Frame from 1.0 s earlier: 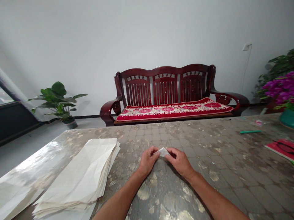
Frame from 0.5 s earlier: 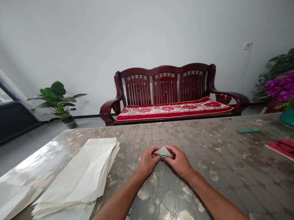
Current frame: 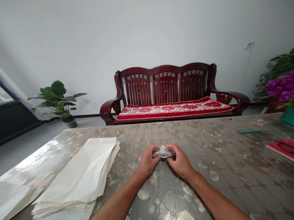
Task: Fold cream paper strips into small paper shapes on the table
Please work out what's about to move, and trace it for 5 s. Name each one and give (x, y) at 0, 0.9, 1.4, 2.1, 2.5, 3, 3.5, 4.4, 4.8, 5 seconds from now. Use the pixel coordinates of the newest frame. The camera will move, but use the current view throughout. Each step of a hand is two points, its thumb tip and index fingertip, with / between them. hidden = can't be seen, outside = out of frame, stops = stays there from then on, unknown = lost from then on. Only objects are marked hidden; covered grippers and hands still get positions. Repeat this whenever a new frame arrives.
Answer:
left hand: (160, 158)/(160, 150) (161, 153)/(158, 152) (162, 153)/(159, 150) (163, 153)/(165, 150) (160, 155)/(164, 152) (160, 161)/(165, 157) (159, 160)/(161, 159) (156, 152)/(154, 156) (156, 154)/(156, 155) (157, 155)/(159, 157)
right hand: (170, 158)/(166, 149) (171, 158)/(164, 151) (167, 154)/(164, 150) (167, 154)/(164, 148) (170, 154)/(166, 150) (167, 159)/(163, 160) (163, 159)/(162, 159) (165, 151)/(166, 155) (165, 153)/(165, 156) (165, 155)/(163, 158)

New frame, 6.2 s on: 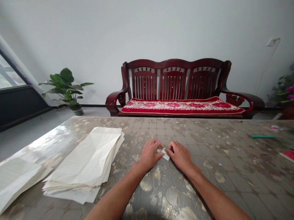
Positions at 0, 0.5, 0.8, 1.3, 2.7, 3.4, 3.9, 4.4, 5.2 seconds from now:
small folded paper boat: (165, 155) (166, 155) (166, 155) (166, 156) (168, 151) (167, 151) (167, 150) (169, 152) (172, 151)
left hand: (162, 153)/(163, 150) (162, 159)/(166, 153) (162, 166)/(166, 156) (165, 155)/(166, 151) (168, 154)/(166, 157) (165, 150)/(162, 153) (165, 150)/(164, 150) (164, 151)/(164, 148) (167, 149)/(169, 146)
right hand: (168, 148)/(170, 151) (168, 148)/(169, 151) (168, 150)/(170, 150) (171, 149)/(171, 151) (172, 153)/(170, 155) (173, 150)/(175, 153) (170, 150)/(173, 151) (174, 149)/(173, 149) (178, 151)/(175, 148)

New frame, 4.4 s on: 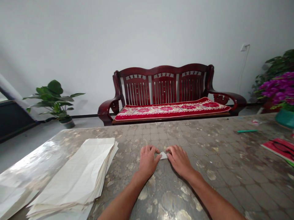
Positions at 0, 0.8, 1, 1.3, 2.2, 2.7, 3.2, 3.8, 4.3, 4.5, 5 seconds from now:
small folded paper boat: (163, 156) (166, 155) (166, 155) (166, 156) (164, 154) (161, 149) (161, 145) (162, 147) (162, 147) (163, 148) (164, 149)
left hand: (159, 155)/(158, 153) (161, 154)/(163, 150) (163, 153)/(165, 152) (163, 153)/(165, 153) (158, 150)/(161, 152) (151, 145)/(154, 146) (151, 144)/(153, 145) (154, 144)/(154, 148) (154, 144)/(154, 148) (154, 145)/(155, 148) (157, 150)/(156, 147)
right hand: (168, 153)/(166, 152) (171, 154)/(168, 151) (170, 154)/(168, 152) (169, 154)/(167, 152) (168, 151)/(167, 152) (171, 149)/(168, 149) (173, 146)/(171, 148) (172, 144)/(172, 145) (165, 152)/(165, 146) (166, 153)/(165, 147) (168, 149)/(166, 151)

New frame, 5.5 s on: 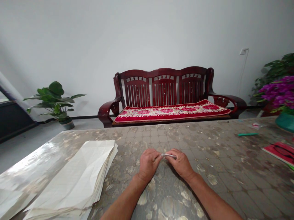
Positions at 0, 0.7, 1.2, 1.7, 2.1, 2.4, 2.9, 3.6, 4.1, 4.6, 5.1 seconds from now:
small folded paper boat: (165, 155) (163, 159) (164, 160) (161, 160) (161, 160) (161, 160) (168, 144) (163, 151) (161, 152) (162, 150) (162, 153)
left hand: (162, 155)/(161, 158) (160, 161)/(160, 163) (160, 162)/(161, 157) (156, 157)/(158, 155) (155, 158)/(159, 155) (155, 157)/(158, 155) (160, 150)/(158, 148) (165, 155)/(163, 149) (162, 152)/(157, 154) (165, 152)/(162, 154) (159, 150)/(160, 155)
right hand: (166, 155)/(164, 158) (166, 159)/(167, 162) (172, 161)/(167, 159) (169, 161)/(165, 161) (166, 161)/(164, 162) (166, 162)/(163, 164) (170, 149)/(168, 151) (165, 156)/(165, 159) (165, 158)/(167, 164) (165, 159)/(164, 163) (166, 155)/(165, 153)

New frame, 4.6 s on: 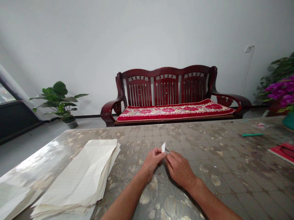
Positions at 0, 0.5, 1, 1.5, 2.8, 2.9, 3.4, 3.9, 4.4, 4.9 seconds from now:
small folded paper boat: (164, 150) (164, 153) (163, 152) (161, 152) (172, 145) (172, 145) (182, 139) (185, 132) stops
left hand: (168, 152)/(164, 154) (161, 149)/(162, 155) (159, 148)/(163, 151) (158, 147)/(163, 150) (159, 148)/(157, 147) (158, 149)/(156, 147) (152, 152)/(152, 148) (153, 153)/(154, 150) (153, 153)/(155, 151) (145, 148)/(148, 143)
right hand: (167, 159)/(167, 162) (168, 155)/(167, 153) (168, 157)/(166, 152) (163, 166)/(164, 160) (179, 153)/(177, 149) (178, 153)/(177, 149) (187, 146)/(186, 146) (190, 137)/(188, 136) (192, 139)/(191, 132) (189, 147)/(191, 143)

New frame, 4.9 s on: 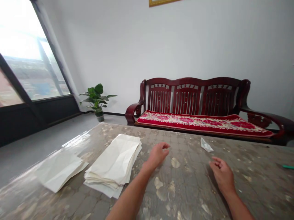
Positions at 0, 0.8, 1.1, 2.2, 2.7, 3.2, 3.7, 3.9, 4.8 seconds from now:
cream paper sheet: (117, 154) (120, 150) (119, 152) (177, 168) (176, 165) (178, 163) (178, 158) (178, 158) (180, 159)
left hand: (165, 151)/(168, 147) (133, 152)/(129, 150) (130, 152)/(127, 156) (165, 174)/(177, 174) (171, 179)/(178, 171) (156, 166)/(161, 163) (159, 155)/(156, 161) (160, 154)/(155, 159) (161, 157)/(156, 160)
right hand: (210, 161)/(212, 158) (209, 161)/(208, 159) (209, 161)/(208, 160) (202, 169)/(194, 159) (196, 176)/(189, 172) (197, 174)/(193, 171) (199, 162)/(202, 169) (199, 162)/(202, 168) (203, 165)/(204, 169)

